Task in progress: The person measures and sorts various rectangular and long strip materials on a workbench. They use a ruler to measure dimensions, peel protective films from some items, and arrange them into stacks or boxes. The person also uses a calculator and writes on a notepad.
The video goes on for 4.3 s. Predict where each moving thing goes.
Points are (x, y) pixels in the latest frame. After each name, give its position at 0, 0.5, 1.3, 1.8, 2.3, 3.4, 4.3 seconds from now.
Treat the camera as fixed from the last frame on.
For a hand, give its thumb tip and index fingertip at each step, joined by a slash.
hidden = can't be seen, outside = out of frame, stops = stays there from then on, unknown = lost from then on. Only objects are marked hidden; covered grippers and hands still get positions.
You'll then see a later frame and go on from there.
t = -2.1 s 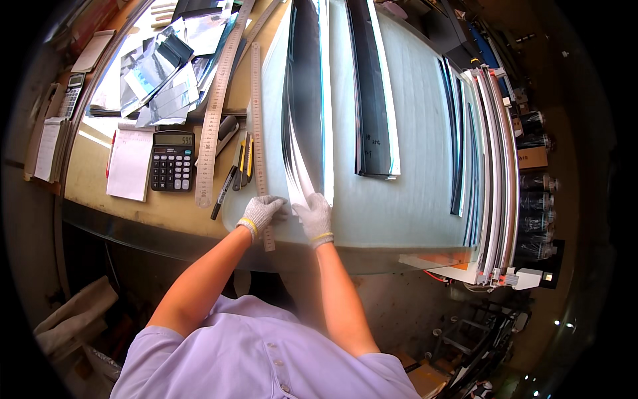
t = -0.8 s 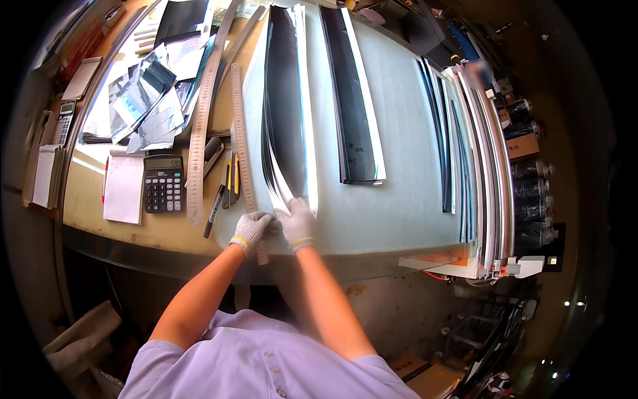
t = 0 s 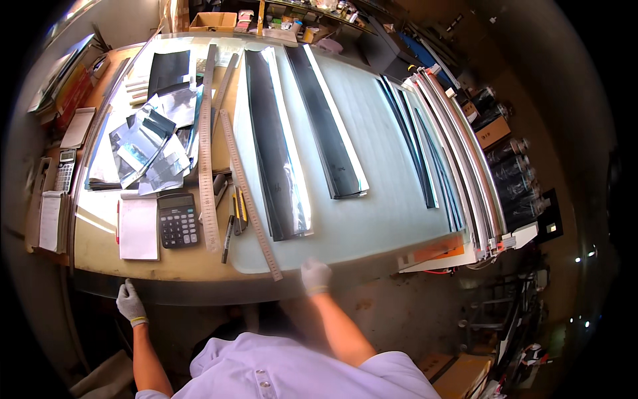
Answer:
pile of dark rectangular film pieces: (147, 141) (147, 141) (147, 141) (147, 141) (160, 132) stops
left hand: (129, 279)/(131, 292) (117, 273)/(103, 260) (108, 245)/(98, 226) (113, 199)/(102, 181) (153, 162)/(143, 144) (112, 204)/(103, 183) (107, 215)/(98, 199)
right hand: (305, 263)/(307, 267) (306, 258)/(311, 267) (304, 262)/(308, 270) (276, 275)/(279, 284) (268, 276)/(273, 284) stops

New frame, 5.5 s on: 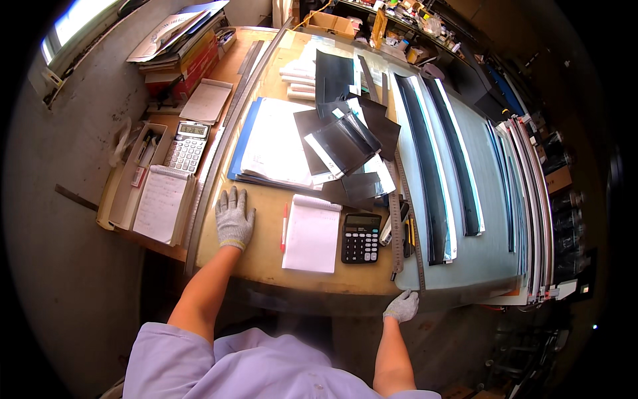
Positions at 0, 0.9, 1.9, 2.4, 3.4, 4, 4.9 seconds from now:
right hand: (410, 290)/(409, 296) (343, 253)/(373, 234) (361, 249)/(377, 236) (348, 256)/(354, 246) (385, 255)/(391, 244) (364, 258)/(361, 245) (369, 247)/(378, 235)

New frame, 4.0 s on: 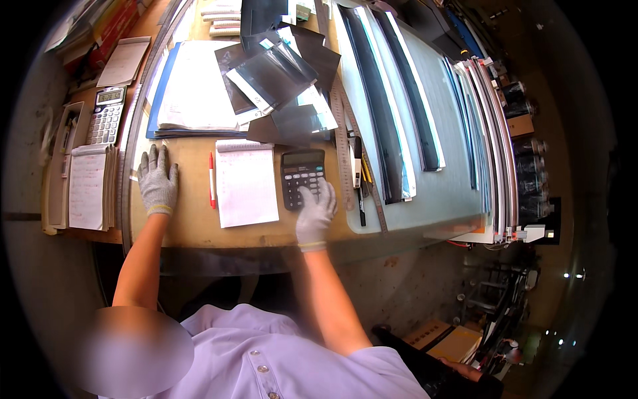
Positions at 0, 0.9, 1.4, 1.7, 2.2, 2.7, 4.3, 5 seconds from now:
right hand: (310, 203)/(304, 188) (314, 190)/(323, 175) (290, 211)/(294, 195) (295, 204)/(299, 189) (305, 200)/(312, 187) (311, 209)/(323, 196) (319, 206)/(328, 195) (290, 199)/(296, 184)

